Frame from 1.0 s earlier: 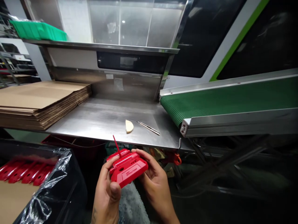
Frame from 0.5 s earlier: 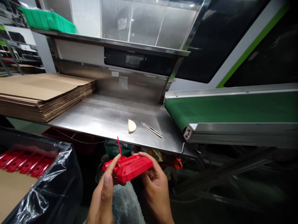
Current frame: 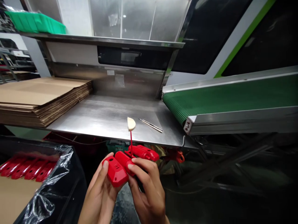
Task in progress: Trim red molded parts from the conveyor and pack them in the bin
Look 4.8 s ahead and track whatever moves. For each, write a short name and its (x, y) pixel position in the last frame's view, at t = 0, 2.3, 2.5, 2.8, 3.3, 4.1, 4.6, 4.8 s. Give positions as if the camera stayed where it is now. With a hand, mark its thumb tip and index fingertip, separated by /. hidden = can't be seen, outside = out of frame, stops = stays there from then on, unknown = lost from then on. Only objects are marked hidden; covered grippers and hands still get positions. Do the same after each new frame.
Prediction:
red molded plastic housing: (119, 169) hidden (94, 187) (87, 193) (86, 184) (96, 182) (95, 185) (94, 189)
red molded plastic housing: (144, 153) (136, 165) (133, 166) (128, 168) (129, 179) (129, 173) (126, 162) (126, 160)
thin red plastic sprue: (131, 144) (118, 174) (116, 175) (112, 178) (110, 190) (109, 171) (107, 164) (107, 164)
right hand: (135, 177)/(130, 167) (135, 165)/(136, 157) (134, 164)/(135, 154) (134, 165)/(131, 151) (132, 195)/(128, 171) (139, 163)/(128, 164) (138, 159)/(127, 159) (140, 156)/(131, 160)

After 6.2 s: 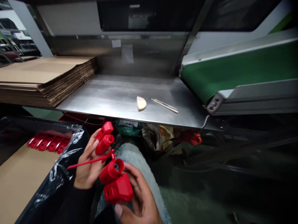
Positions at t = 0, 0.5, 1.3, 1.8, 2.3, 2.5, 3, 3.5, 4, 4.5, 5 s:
red molded plastic housing: (104, 138) (99, 145) (85, 159) (109, 144) (129, 131) (130, 130) (117, 136) (120, 145) (122, 148) (120, 166) (113, 171)
red molded plastic housing: (116, 181) (126, 176) (151, 111) (161, 87) (158, 90) stops
thin red plastic sprue: (95, 161) (106, 180) (109, 165) (130, 147) (148, 131) (153, 141) (152, 107) (142, 87) stops
slim trimming knife: (165, 105) (165, 105) (165, 105) (165, 105) (165, 105) (165, 105) (165, 105) (156, 101) (148, 137) (135, 174) (131, 178)
right hand: (117, 208)/(124, 165) (128, 182)/(124, 161) unknown

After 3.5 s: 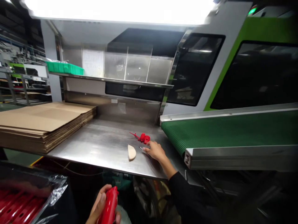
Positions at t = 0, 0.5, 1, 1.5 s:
red molded plastic housing: (109, 206) (112, 209) outside outside
slim trimming knife: (143, 149) (137, 194) outside outside
left hand: (107, 190)/(109, 183) (109, 190)/(117, 184) (108, 206)/(109, 192) (103, 211)/(99, 196)
right hand: (144, 146)/(147, 144) (142, 192)/(136, 182) outside/(123, 217) outside/(121, 223)

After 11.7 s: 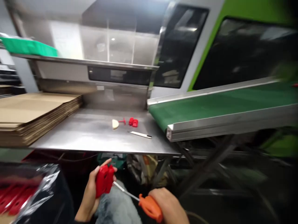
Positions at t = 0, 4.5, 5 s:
orange air blow gun: (150, 207) hidden (165, 163)
left hand: (98, 166)/(107, 160) (83, 143)/(85, 137) (140, 120)/(137, 117)

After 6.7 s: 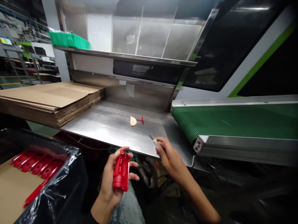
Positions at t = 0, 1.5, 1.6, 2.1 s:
red molded plastic housing: (122, 171) (125, 198) (125, 199) (129, 201)
slim trimming knife: (156, 142) (156, 213) (155, 212) (154, 217)
left hand: (121, 150)/(128, 146) (131, 162)/(132, 152) (132, 163)/(132, 153) (136, 166)/(138, 156)
right hand: (158, 146)/(154, 141) outside/(134, 188) outside/(133, 189) outside/(134, 198)

